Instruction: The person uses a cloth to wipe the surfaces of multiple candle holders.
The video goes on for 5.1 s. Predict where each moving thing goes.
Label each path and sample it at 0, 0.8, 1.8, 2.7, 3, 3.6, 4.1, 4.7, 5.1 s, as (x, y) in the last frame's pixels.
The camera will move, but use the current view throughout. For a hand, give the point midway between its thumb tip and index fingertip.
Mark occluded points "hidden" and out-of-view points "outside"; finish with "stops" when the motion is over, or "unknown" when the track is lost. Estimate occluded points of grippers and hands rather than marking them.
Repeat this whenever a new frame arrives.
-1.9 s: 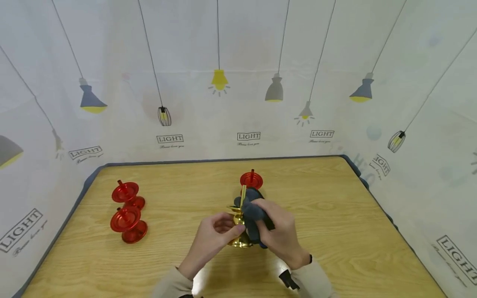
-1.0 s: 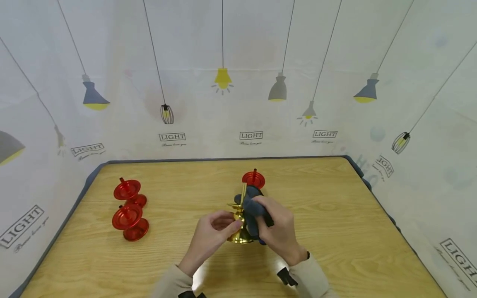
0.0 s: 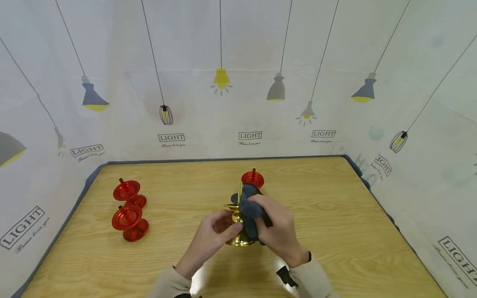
dark gray and blue cloth: (251, 213) (258, 212) (259, 213) (260, 220) (253, 228) (255, 238) (254, 233) (257, 238) (253, 234)
right hand: (250, 201) (255, 201) (257, 202) (264, 202) (252, 208) (252, 214) (253, 213) (256, 216) (252, 213)

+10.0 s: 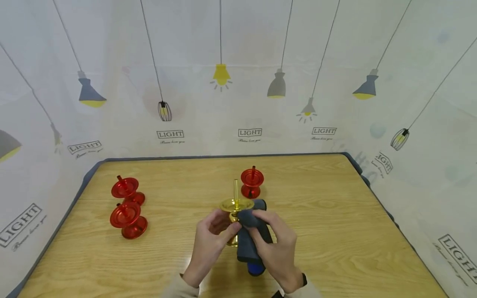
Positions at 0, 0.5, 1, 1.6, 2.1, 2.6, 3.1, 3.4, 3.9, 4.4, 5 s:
gold candle holder: (236, 218) (237, 221) (239, 219) (244, 219) (239, 222) (233, 221) (237, 224) (247, 207) (264, 206) (263, 205) (259, 201)
dark gray and blue cloth: (250, 236) (253, 238) (252, 235) (257, 238) (254, 241) (250, 239) (255, 241) (289, 216) (317, 222) (308, 223) (301, 221)
left hand: (239, 213) (236, 213) (241, 216) (242, 215) (238, 217) (239, 218) (240, 221) (247, 206) (257, 202) (256, 204) (139, 200)
right hand: (251, 215) (253, 213) (253, 216) (255, 213) (253, 215) (248, 216) (254, 214) (297, 200) (328, 204) (318, 204) (311, 202)

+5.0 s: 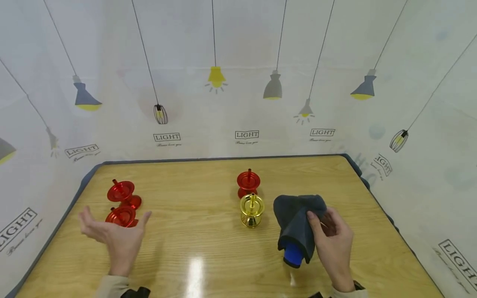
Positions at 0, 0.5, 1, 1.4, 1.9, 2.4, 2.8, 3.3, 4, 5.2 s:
dark gray and blue cloth: (297, 225) (297, 229) (264, 241) (244, 237) (243, 248) (237, 252) (235, 242) (237, 248) stops
red candle holder: (122, 219) (126, 221) (160, 209) (206, 227) (215, 243) (207, 256) (209, 235) (209, 242) (213, 237) (213, 237)
left hand: (133, 204) (123, 214) (165, 204) (212, 222) (224, 239) (217, 240) (218, 232) stops
right hand: (307, 206) (306, 210) (274, 216) (253, 213) (241, 224) (231, 228) (233, 217) (233, 221) stops

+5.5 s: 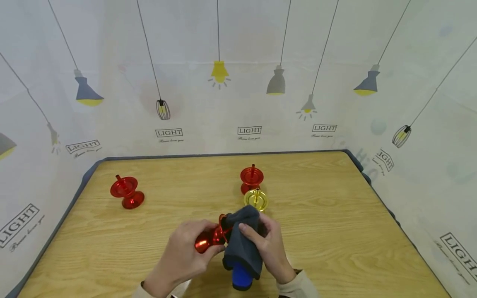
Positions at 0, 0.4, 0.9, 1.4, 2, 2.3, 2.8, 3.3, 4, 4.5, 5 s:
red candle holder: (216, 236) (215, 254) (216, 236) (212, 248) (216, 236) (216, 242) (214, 254) (217, 236) (218, 246) (218, 239) (218, 253)
left hand: (223, 234) (224, 244) (222, 235) (220, 239) (223, 234) (224, 238) (223, 240) (225, 233) (225, 234) (227, 236) (227, 240)

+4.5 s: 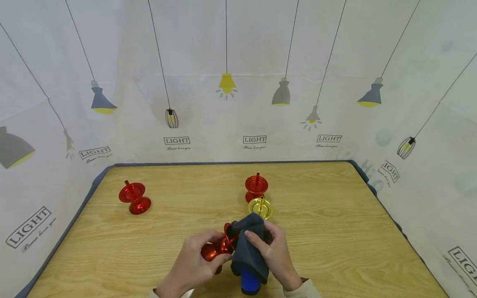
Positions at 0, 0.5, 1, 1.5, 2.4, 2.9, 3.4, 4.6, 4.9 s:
dark gray and blue cloth: (249, 250) (252, 253) (250, 249) (253, 249) (241, 236) (245, 238) (238, 233) (235, 234) (233, 229)
red candle holder: (223, 245) (223, 259) (224, 245) (220, 259) (222, 246) (224, 245) (223, 246) (213, 239) (218, 241)
left hand: (231, 243) (232, 246) (231, 243) (225, 248) (228, 237) (230, 237) (227, 236) (219, 229) (224, 230)
right hand: (245, 224) (245, 229) (247, 224) (251, 225) (235, 228) (240, 223) (236, 224) (231, 215) (230, 217)

